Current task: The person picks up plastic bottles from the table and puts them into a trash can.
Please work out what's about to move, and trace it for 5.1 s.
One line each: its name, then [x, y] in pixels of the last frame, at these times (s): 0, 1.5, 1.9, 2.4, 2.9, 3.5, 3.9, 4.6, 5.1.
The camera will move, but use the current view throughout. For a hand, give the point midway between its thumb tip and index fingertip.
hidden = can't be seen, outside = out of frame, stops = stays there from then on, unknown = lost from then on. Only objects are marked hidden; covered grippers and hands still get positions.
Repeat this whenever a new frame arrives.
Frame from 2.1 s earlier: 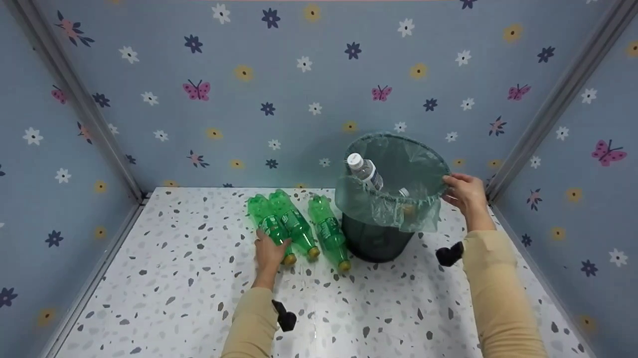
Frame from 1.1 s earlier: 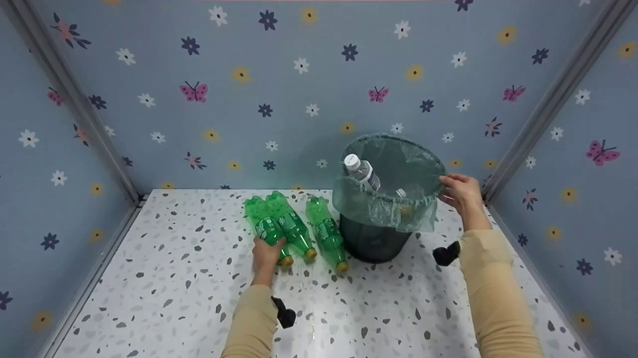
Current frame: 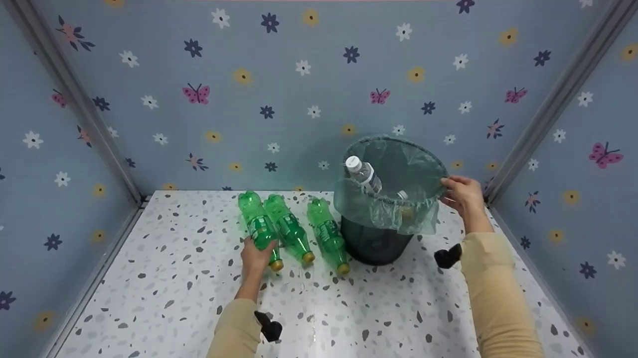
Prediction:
green plastic bottle: [259, 228] [306, 176] [340, 170] [379, 168] [392, 170] [402, 181] [402, 190] [396, 191] [396, 191]
left hand: [255, 234] [291, 192] [321, 188] [354, 180] [374, 175] [388, 178] [393, 170] [361, 157] [313, 163]

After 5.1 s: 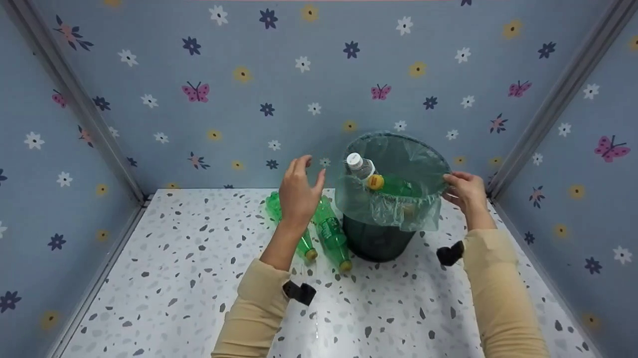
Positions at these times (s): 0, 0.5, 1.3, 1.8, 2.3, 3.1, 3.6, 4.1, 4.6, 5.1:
green plastic bottle: [298, 235] [298, 235] [298, 235] [298, 235] [290, 223] [293, 222] [294, 215] [295, 196] [308, 171] [330, 147]
left hand: [313, 160] [292, 190] [284, 221] [286, 228] [286, 229] [288, 230] [286, 223] [285, 208] [292, 185] [308, 160]

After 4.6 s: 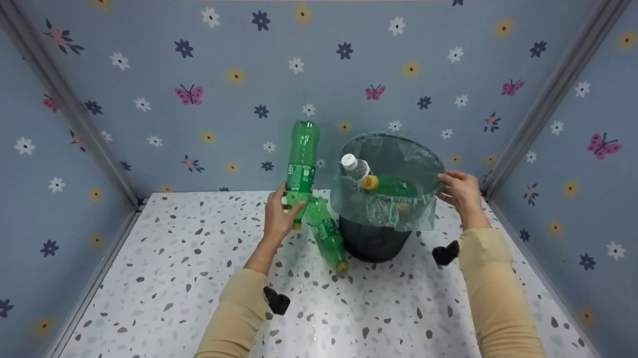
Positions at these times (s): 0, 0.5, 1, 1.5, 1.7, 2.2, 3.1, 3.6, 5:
green plastic bottle: [301, 173] [323, 149] [350, 131] [366, 136] [368, 140] [376, 155] [368, 155] stops
left hand: [287, 187] [303, 161] [321, 140] [338, 136] [344, 136] [358, 130] [326, 148] [310, 183] [313, 239]

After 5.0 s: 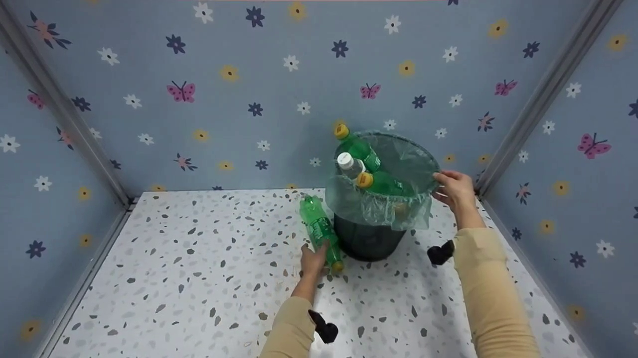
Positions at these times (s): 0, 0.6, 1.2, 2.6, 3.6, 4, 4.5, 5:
green plastic bottle: [321, 231] [321, 231] [320, 232] [303, 201] [334, 155] [357, 136] [376, 136] [383, 144]
left hand: [308, 238] [312, 239] [313, 238] [290, 212] [308, 171] [325, 150] [338, 137] [358, 140]

